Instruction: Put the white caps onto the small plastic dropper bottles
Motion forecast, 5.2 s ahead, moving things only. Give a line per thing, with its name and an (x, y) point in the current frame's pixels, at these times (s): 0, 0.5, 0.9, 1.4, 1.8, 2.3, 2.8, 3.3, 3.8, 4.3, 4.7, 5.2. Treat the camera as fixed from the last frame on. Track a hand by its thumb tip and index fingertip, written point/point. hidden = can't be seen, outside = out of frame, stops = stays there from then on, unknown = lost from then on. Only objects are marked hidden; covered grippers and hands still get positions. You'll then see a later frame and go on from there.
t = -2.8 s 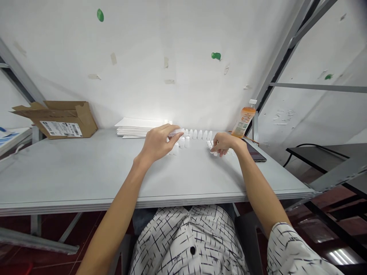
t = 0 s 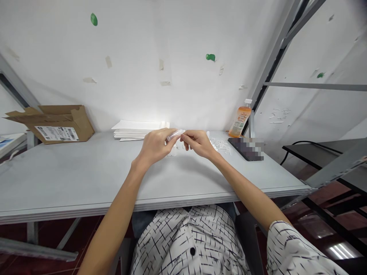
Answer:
small plastic dropper bottle: (175, 134) (176, 135) (170, 133) (172, 135) (171, 136) (171, 137) (171, 132) (162, 128) (161, 130) (161, 130) (161, 132) (163, 133)
small white cap: hidden hidden hidden hidden hidden hidden hidden hidden hidden (179, 127) (178, 134) (177, 141)
left hand: (180, 135)/(178, 136) (181, 135)/(174, 144) (174, 134)/(172, 134) (175, 135)/(174, 132) (176, 137)/(175, 134) (175, 138)/(176, 133) (174, 135)/(176, 129) (163, 128)/(166, 127) (164, 129)/(166, 128) (164, 129)/(166, 129) (164, 129)/(167, 130) (166, 131)/(168, 132)
right hand: (182, 135)/(184, 144) (184, 134)/(187, 142) (219, 118)/(212, 124) (223, 132)/(222, 133) (222, 139)/(224, 135) (200, 122)/(200, 127) (176, 130)/(176, 131) (187, 120)/(185, 121) (179, 131)/(177, 132) (180, 126)/(177, 128) (179, 134)/(177, 134) (178, 143)/(175, 146)

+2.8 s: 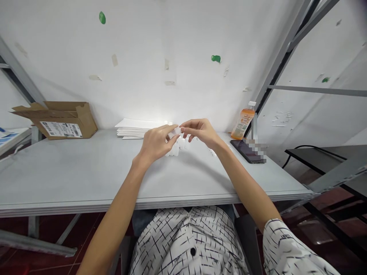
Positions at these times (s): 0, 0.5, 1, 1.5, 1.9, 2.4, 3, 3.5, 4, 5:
small plastic dropper bottle: (175, 131) (166, 128) (165, 129) (165, 129) (165, 131) (167, 132) (177, 134) stops
small white cap: hidden hidden hidden (182, 127) (181, 134) (180, 141) (183, 131) (178, 133) (178, 134) (189, 137)
left hand: (178, 135)/(180, 128) (168, 127)/(169, 126) (168, 129)/(170, 128) (168, 128)/(170, 129) (168, 129)/(171, 130) (170, 130)/(172, 131) (182, 134)/(181, 135) (175, 135)/(177, 133) (177, 134)/(178, 134) (178, 133)/(178, 133)
right hand: (180, 130)/(180, 131) (190, 120)/(188, 121) (181, 131)/(179, 132) (183, 126)/(180, 127) (182, 134)/(180, 134) (181, 143)/(178, 146) (187, 130)/(184, 131) (180, 133)/(178, 135) stops

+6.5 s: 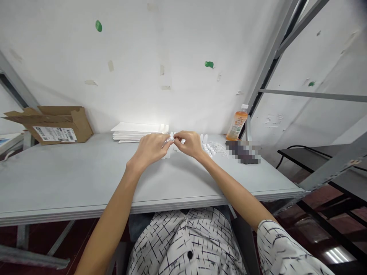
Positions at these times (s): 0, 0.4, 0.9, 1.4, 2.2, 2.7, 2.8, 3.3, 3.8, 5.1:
small white cap: (182, 141) (176, 137) (175, 135) (174, 136) hidden hidden hidden hidden hidden hidden
left hand: (171, 141)/(169, 144) (170, 140)/(170, 139) (170, 141)/(170, 133) (170, 140)/(168, 136) (175, 136)/(169, 138) (175, 136)/(169, 140) (174, 136)/(169, 141) (175, 135)/(170, 144) (173, 134)/(170, 143) (173, 139)/(169, 136)
right hand: (177, 139)/(173, 141) (181, 135)/(176, 137) (174, 135)/(179, 142) (171, 133)/(179, 144) (174, 130)/(180, 142) (173, 131)/(178, 142) (173, 131)/(177, 142) (175, 136)/(174, 138) (174, 137)/(172, 135) (174, 132)/(175, 138)

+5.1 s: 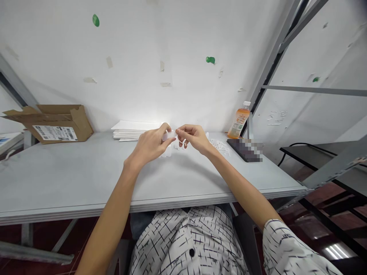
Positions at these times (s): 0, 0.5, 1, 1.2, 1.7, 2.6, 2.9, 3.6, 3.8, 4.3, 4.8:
left hand: (174, 137)/(170, 134) (175, 136)/(172, 131) (173, 132)/(169, 138) (173, 132)/(169, 137) (173, 133)/(169, 140) (174, 135)/(170, 141) (177, 138)/(173, 139) (178, 140)/(176, 142) (179, 139)/(175, 143) (179, 138)/(171, 146) (176, 139)/(171, 145)
right hand: (175, 130)/(176, 136) (176, 130)/(175, 132) (178, 130)/(177, 127) (188, 123)/(188, 122) (218, 146)/(217, 147) (218, 151)/(219, 150) (196, 128)/(195, 131) (178, 134)/(178, 140) (181, 131)/(181, 137) (185, 124)/(184, 130) (221, 119)/(220, 123)

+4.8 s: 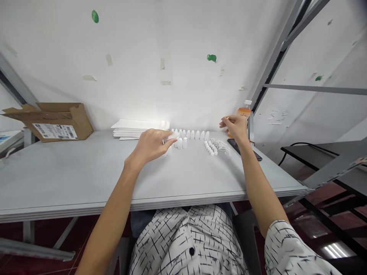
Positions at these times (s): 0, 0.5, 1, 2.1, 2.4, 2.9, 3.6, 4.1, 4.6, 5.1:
small plastic dropper bottle: (171, 137) (171, 137) (171, 138) (170, 137) (166, 132) (161, 133) (162, 135) (163, 137) (167, 138) (173, 137)
small white cap: hidden hidden hidden hidden hidden hidden (181, 128) (171, 139) (175, 135) (179, 134)
left hand: (176, 138)/(171, 144) (176, 139)/(170, 145) (176, 140)/(172, 142) (177, 137)/(175, 138) (172, 131)/(170, 130) (166, 130)/(165, 139) (167, 132)/(165, 142) (165, 135)/(166, 141) (174, 137)/(173, 139) (180, 138)/(177, 141)
right hand: (222, 119)/(220, 123) (221, 135)/(218, 136) (217, 140)/(217, 140) (177, 133)/(176, 133) (184, 121)/(184, 121) (185, 127)/(182, 129) (183, 126)/(180, 129) (172, 143)/(168, 141) (175, 140)/(175, 142) (181, 131)/(181, 133)

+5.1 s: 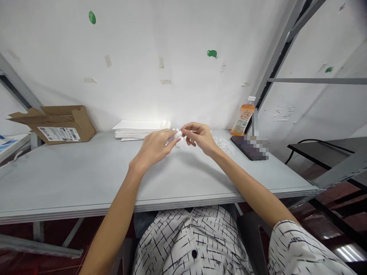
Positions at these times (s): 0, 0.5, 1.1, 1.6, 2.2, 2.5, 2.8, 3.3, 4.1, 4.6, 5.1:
left hand: (180, 137)/(178, 140) (176, 137)/(175, 139) (175, 136)/(175, 139) (177, 133)/(176, 134) (172, 138)/(177, 134) (174, 140)/(178, 128) (173, 140)/(177, 130) (175, 141)/(176, 133) (177, 138)/(175, 135) (179, 135)/(172, 146) (181, 139)/(180, 132)
right hand: (181, 130)/(182, 133) (180, 136)/(177, 138) (181, 134)/(180, 137) (185, 134)/(185, 139) (183, 128)/(183, 133) (177, 133)/(183, 141) (176, 133)/(184, 143) (175, 136)/(180, 144) (179, 130)/(184, 140) (180, 130)/(183, 138) (182, 126)/(191, 140)

